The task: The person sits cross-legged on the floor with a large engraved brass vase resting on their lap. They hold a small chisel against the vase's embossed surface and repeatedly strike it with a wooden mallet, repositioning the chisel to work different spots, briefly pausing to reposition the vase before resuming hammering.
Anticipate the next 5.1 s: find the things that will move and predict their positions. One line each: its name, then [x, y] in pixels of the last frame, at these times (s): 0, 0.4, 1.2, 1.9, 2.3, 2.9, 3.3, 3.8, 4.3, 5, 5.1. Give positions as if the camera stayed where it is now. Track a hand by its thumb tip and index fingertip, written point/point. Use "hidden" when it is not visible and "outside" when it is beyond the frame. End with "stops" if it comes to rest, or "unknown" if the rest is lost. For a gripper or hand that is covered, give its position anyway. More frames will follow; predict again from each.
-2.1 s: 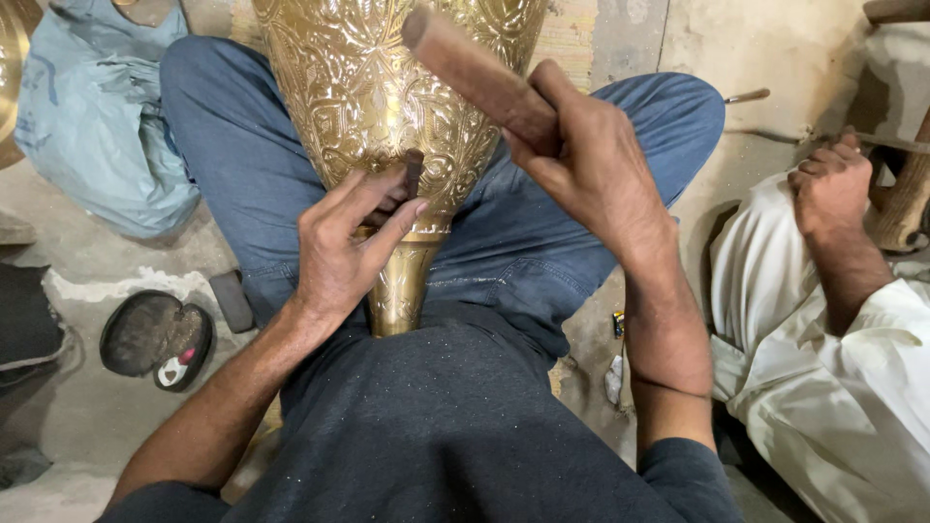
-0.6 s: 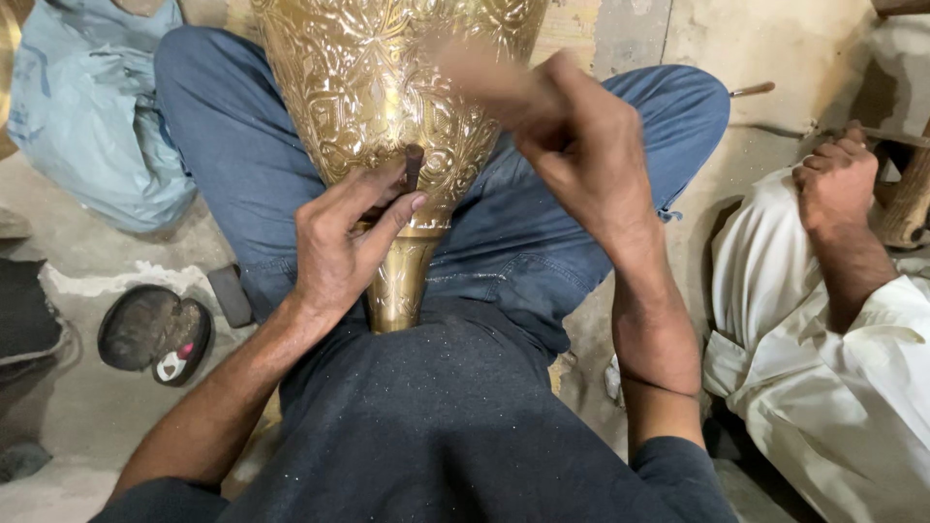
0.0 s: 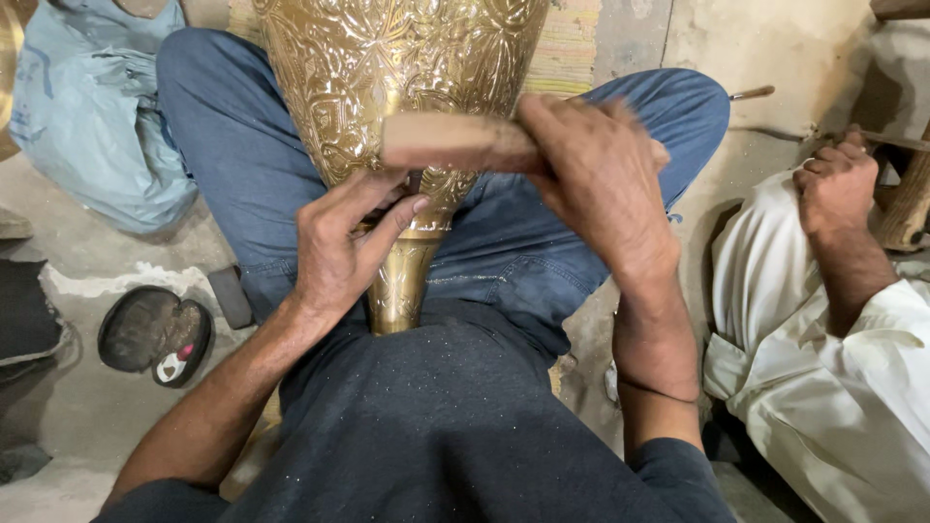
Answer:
wooden mallet stick: [523, 147] [515, 111] [521, 134] [515, 143] [517, 145] [511, 123] [514, 115] [508, 97] [501, 98] [518, 121] [505, 91]
right hand: [521, 152]/[534, 125] [519, 155]/[532, 128] [526, 167]/[539, 134] [529, 171]/[537, 133] [527, 170]/[545, 128] [516, 146]/[510, 92] [513, 132]/[520, 86] [507, 112]/[512, 72] [504, 117]/[508, 68] [512, 132]/[519, 90] [512, 133]/[522, 90]

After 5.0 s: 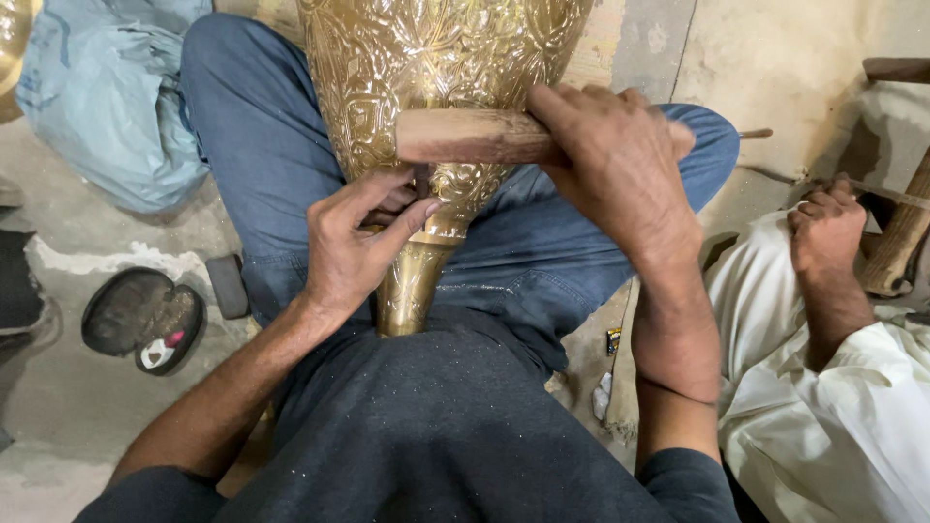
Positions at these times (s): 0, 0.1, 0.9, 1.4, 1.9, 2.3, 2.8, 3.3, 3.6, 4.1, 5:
wooden mallet stick: [541, 138] [532, 108] [575, 75] [541, 113] [540, 123] [538, 149] stops
right hand: [534, 148]/[546, 109] [533, 148]/[549, 108] [527, 131]/[553, 93] [531, 156]/[548, 104] [525, 158]/[541, 125] [532, 158]/[547, 127] [529, 165]/[550, 142] [533, 160]/[551, 135] [536, 164]/[549, 125] [539, 161]/[552, 128] [542, 172]/[556, 131]

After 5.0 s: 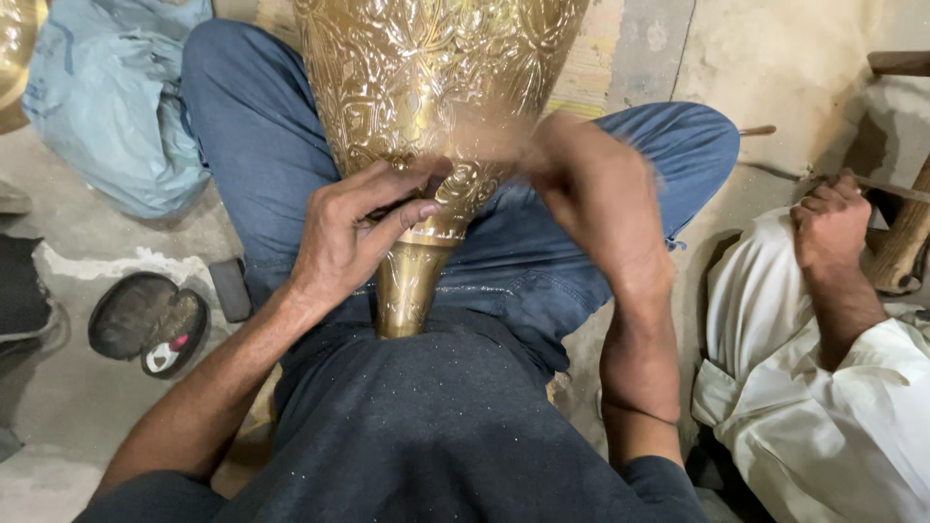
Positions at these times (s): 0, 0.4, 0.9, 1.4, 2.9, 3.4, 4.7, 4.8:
large engraved brass vase: [433, 81] [433, 81] [433, 81] [433, 81] [429, 55] [433, 42] [422, 36] [422, 36]
small metal chisel: [433, 180] [434, 182] [432, 184] [431, 188] hidden outside [279, 105] [280, 103]
wooden mallet stick: [535, 148] [555, 131] [549, 153] [555, 149] [507, 296] stops
left hand: [428, 209]/[427, 173] [427, 211]/[429, 174] [424, 212]/[424, 180] [424, 213]/[428, 177] outside outside [297, 118]/[295, 110] [299, 118]/[297, 111]
right hand: [541, 172]/[554, 131] [536, 169]/[552, 142] [541, 182]/[550, 143] [536, 182]/[562, 151] outside outside/[512, 18] [793, 176]/[787, 179] [793, 184]/[791, 185]

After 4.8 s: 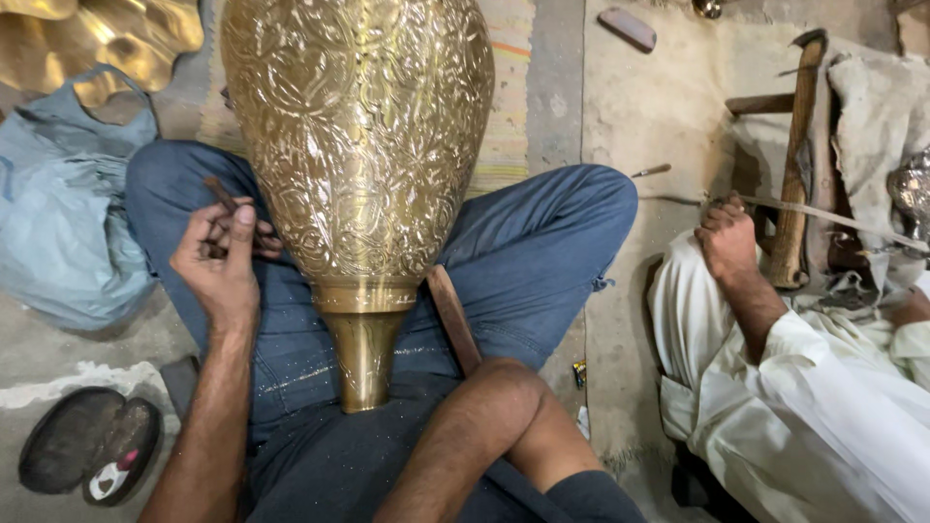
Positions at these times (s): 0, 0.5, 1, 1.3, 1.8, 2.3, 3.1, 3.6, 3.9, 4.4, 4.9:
small metal chisel: [228, 200] [230, 201] [231, 200] [227, 212] [330, 276] [377, 271] [387, 271] [385, 279] [384, 275] [381, 265] [378, 266]
wooden mallet stick: [464, 344] [464, 344] [464, 344] [464, 344] [464, 344] [564, 284] [502, 216] [501, 217] [508, 215] [495, 212] [481, 211]
left hand: [248, 212]/[246, 205] [250, 212]/[248, 205] [250, 211]/[249, 205] [250, 226]/[248, 223] [344, 289]/[337, 272] [392, 293]/[379, 262] [395, 296]/[377, 268] [395, 295]/[379, 277] [395, 293]/[377, 266] [391, 292]/[371, 264] [388, 293]/[369, 267]
right hand: [699, 210]/[698, 211] [701, 206]/[699, 215] [694, 196]/[694, 196] [394, 439]/[401, 422] [471, 345]/[499, 313] [538, 312]/[554, 286] [507, 228]/[500, 191] [502, 220]/[504, 194] [508, 227]/[511, 202] [502, 224]/[507, 194] [490, 224]/[503, 200]

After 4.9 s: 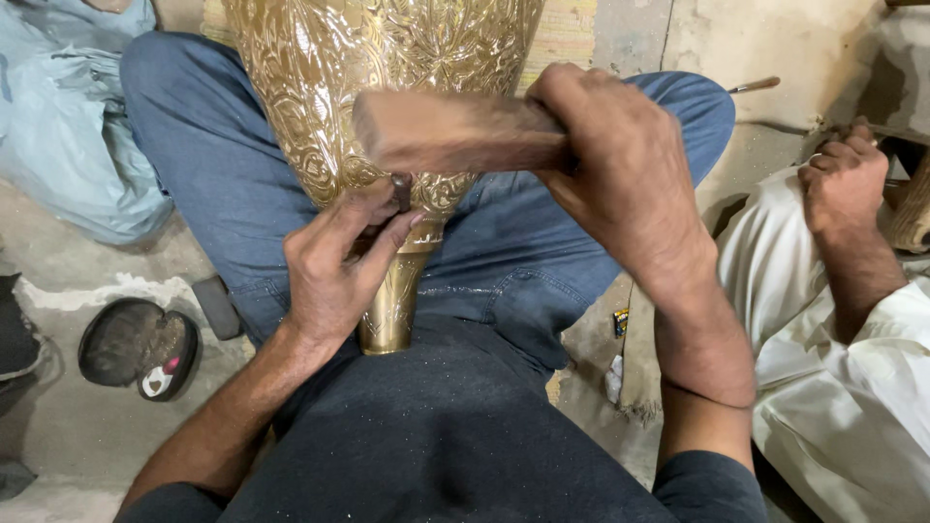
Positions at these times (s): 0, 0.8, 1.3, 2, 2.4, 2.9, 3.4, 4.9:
wooden mallet stick: [516, 135] [527, 142] [522, 140] [516, 130] [536, 137] [535, 132] [526, 133] [529, 101]
right hand: [533, 149]/[551, 119] [536, 144]/[539, 112] [540, 145]/[544, 107] [536, 144]/[540, 102] [533, 152]/[535, 99] [534, 138]/[536, 97] [536, 140]/[530, 103] [522, 125]/[537, 93]

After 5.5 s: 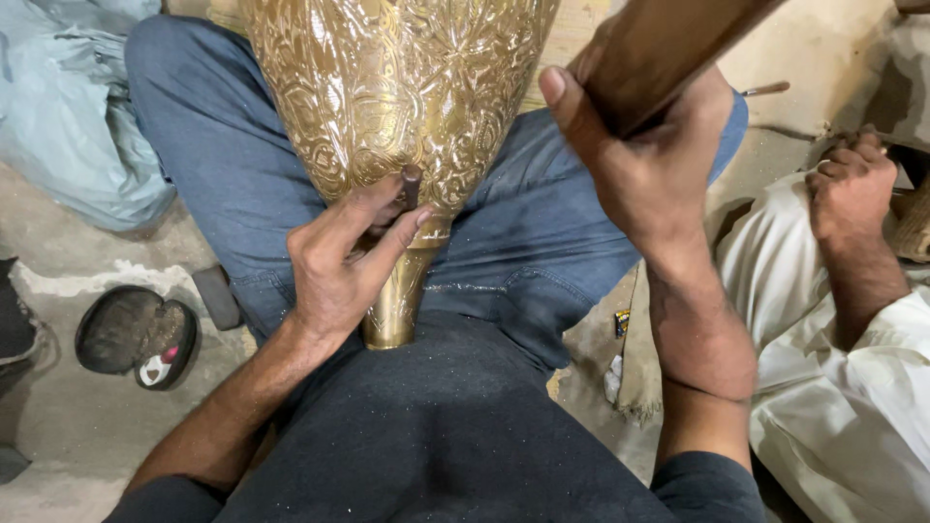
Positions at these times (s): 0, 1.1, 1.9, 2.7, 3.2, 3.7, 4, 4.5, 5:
small metal chisel: [410, 187] [415, 185] [415, 197] [420, 203] [389, 186] [396, 196] [398, 191] [399, 186] [402, 180]
wooden mallet stick: [657, 55] [528, 128] [541, 153] [548, 163] [529, 141] [530, 114] [518, 99] [519, 112] [524, 102]
left hand: [419, 219]/[397, 177] [421, 219]/[403, 184] [420, 218]/[407, 181] [421, 225]/[412, 190] [406, 215]/[387, 186] [412, 217]/[387, 197] [413, 218]/[388, 188] stops
right hand: [550, 94]/[577, 91] [541, 153]/[557, 117] [548, 178]/[555, 129] [559, 183]/[572, 136] [536, 154]/[535, 103] [543, 125]/[536, 80] [519, 120]/[532, 64] [527, 132]/[543, 86] [540, 122]/[557, 84]

